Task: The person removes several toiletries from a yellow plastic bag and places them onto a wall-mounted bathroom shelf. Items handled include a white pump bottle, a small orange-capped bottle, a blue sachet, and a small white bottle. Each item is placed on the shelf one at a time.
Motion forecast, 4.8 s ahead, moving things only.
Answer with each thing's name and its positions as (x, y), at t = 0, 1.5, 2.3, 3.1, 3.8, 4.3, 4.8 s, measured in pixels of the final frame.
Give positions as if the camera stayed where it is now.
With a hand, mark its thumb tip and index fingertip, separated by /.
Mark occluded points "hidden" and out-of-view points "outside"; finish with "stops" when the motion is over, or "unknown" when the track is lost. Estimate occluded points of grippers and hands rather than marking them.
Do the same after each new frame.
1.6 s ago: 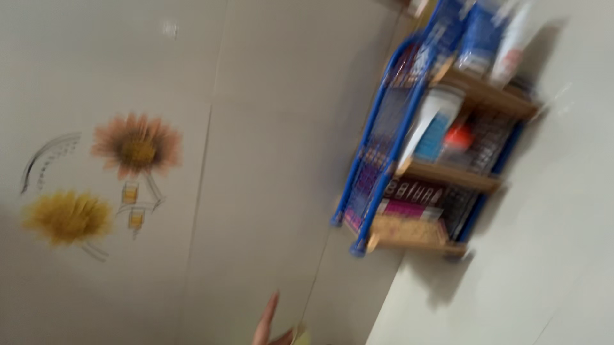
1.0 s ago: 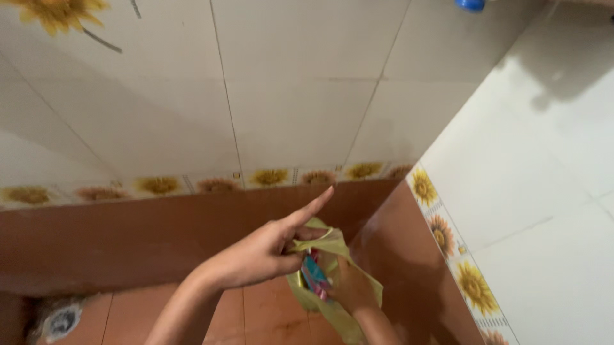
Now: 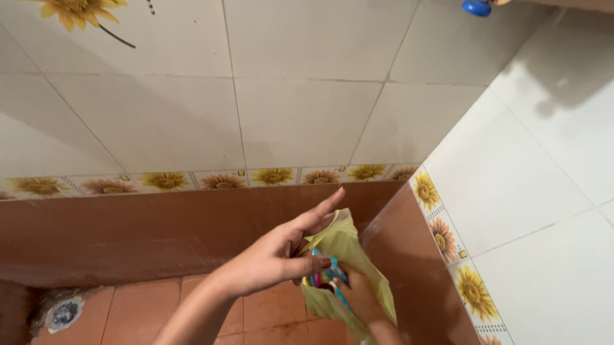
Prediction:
yellow plastic bag: (347, 273) (280, 243) (318, 255) (314, 244) (315, 236) (323, 222) (314, 236)
blue and pink sachet: (328, 274) (355, 230) (351, 236) stops
left hand: (322, 263)/(337, 189) (340, 248)/(340, 231) (340, 256)/(338, 249) (339, 247)/(341, 237) (341, 232)/(340, 222) (339, 230)/(332, 223) (345, 227)/(340, 212)
right hand: (335, 279)/(332, 265) (354, 222)/(357, 208) (351, 215)/(357, 197) (348, 217)/(355, 199) (346, 219)/(356, 203) (341, 212)/(364, 195) (350, 211)/(356, 204)

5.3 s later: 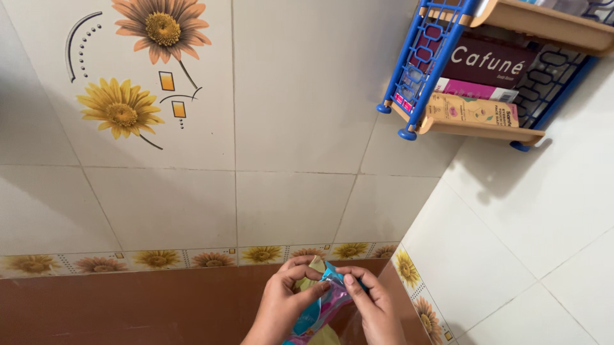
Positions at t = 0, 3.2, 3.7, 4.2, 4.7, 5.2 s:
yellow plastic bag: (317, 326) hidden hidden hidden (357, 160) (368, 190)
blue and pink sachet: (319, 305) (559, 47) (449, 89) (451, 87) (460, 88) (480, 89)
right hand: (351, 278)/(339, 272) outside (506, 93)/(555, 56) (447, 110)/(450, 71) (443, 128)/(451, 75) (494, 140)/(527, 89)

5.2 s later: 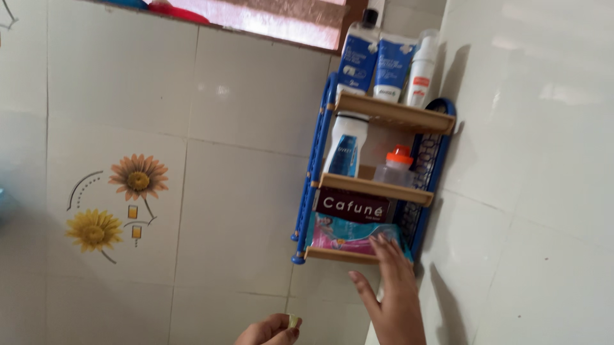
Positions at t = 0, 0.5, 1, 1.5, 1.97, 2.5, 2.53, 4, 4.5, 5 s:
yellow plastic bag: (295, 323) outside outside outside outside outside outside outside outside outside
blue and pink sachet: (357, 239) (351, 252) stops
left hand: (293, 329)/(296, 325) outside outside outside outside outside outside outside outside outside
right hand: (354, 276)/(373, 241) outside outside outside outside outside outside outside outside outside

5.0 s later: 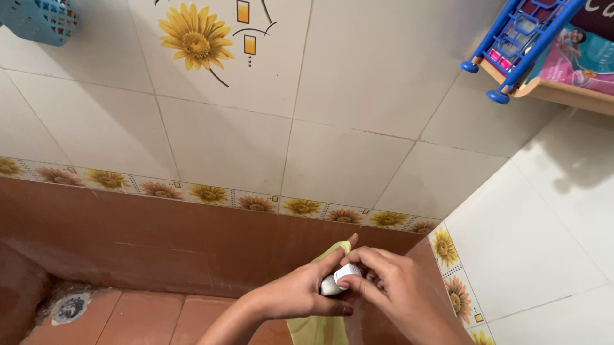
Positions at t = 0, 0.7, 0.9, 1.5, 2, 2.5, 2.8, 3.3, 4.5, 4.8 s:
yellow plastic bag: (319, 326) (310, 323) (303, 327) (317, 319) (307, 307) (311, 300) (316, 295) (308, 296) (316, 295) (315, 295)
small brown antiseptic bottle: (329, 287) (314, 285) (313, 283) (317, 277) (321, 269) (321, 264) (322, 260) (324, 256) (332, 258) (334, 255)
white bottle cap: (347, 275) (333, 274) (333, 270) (349, 251) (354, 251) (339, 257) (338, 253) (340, 245) (347, 250) (349, 243)
left hand: (349, 312)/(351, 238) (336, 312)/(341, 250) (336, 310)/(343, 248) (340, 302)/(349, 245) (342, 286)/(353, 251) (343, 281)/(359, 241) (344, 277)/(357, 235) (346, 270)/(355, 222) (356, 277)/(367, 224) (348, 265)/(358, 232)
right hand: (346, 282)/(346, 263) (348, 281)/(334, 272) (349, 278)/(334, 268) (373, 265)/(348, 254) (374, 262)/(355, 245) (355, 265)/(338, 245) (340, 260)/(336, 237) (341, 259)/(343, 233) (358, 261)/(345, 239) (345, 252)/(348, 234)

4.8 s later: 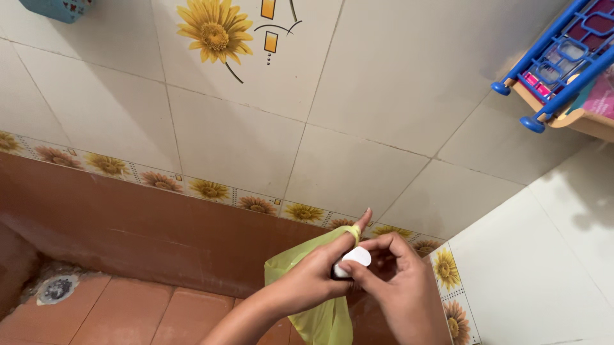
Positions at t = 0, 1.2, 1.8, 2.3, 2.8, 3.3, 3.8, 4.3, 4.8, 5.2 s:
yellow plastic bag: (317, 311) (319, 298) (316, 309) (292, 247) (387, 160) outside outside outside outside outside
small brown antiseptic bottle: (341, 270) (329, 250) (324, 270) (335, 259) (572, 191) hidden outside outside outside outside
white bottle cap: (357, 259) (346, 237) (342, 250) (352, 246) (563, 154) hidden hidden outside outside outside
left hand: (355, 283)/(368, 249) (355, 271)/(352, 193) (353, 286)/(356, 215) (360, 272)/(366, 224) (425, 160)/(429, 147) outside outside outside outside outside
right hand: (352, 268)/(357, 249) (351, 251)/(347, 223) (349, 255)/(336, 233) (350, 255)/(346, 229) (556, 158)/(550, 128) unknown

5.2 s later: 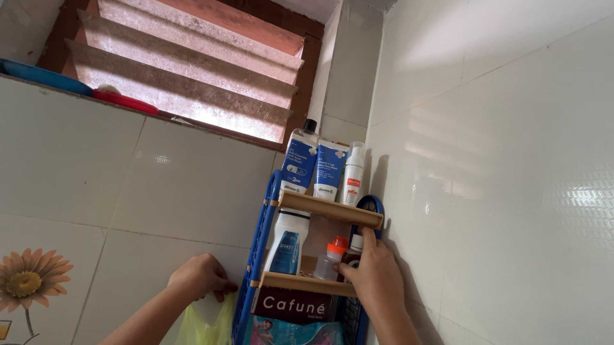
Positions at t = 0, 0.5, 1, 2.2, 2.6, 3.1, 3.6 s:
yellow plastic bag: (208, 323) (208, 322) (205, 321) (209, 314) (209, 309) stops
small brown antiseptic bottle: (352, 264) (353, 262) (356, 265) (360, 251) (354, 257) stops
white bottle cap: (357, 242) (358, 240) (361, 238) (361, 240) (359, 238) (359, 232) (359, 230)
right hand: (335, 269)/(364, 233) (338, 268)/(364, 234) (359, 246)/(375, 228) (314, 242)/(330, 228) (341, 257)/(368, 227) (341, 256)/(365, 226) (350, 235)/(365, 232)

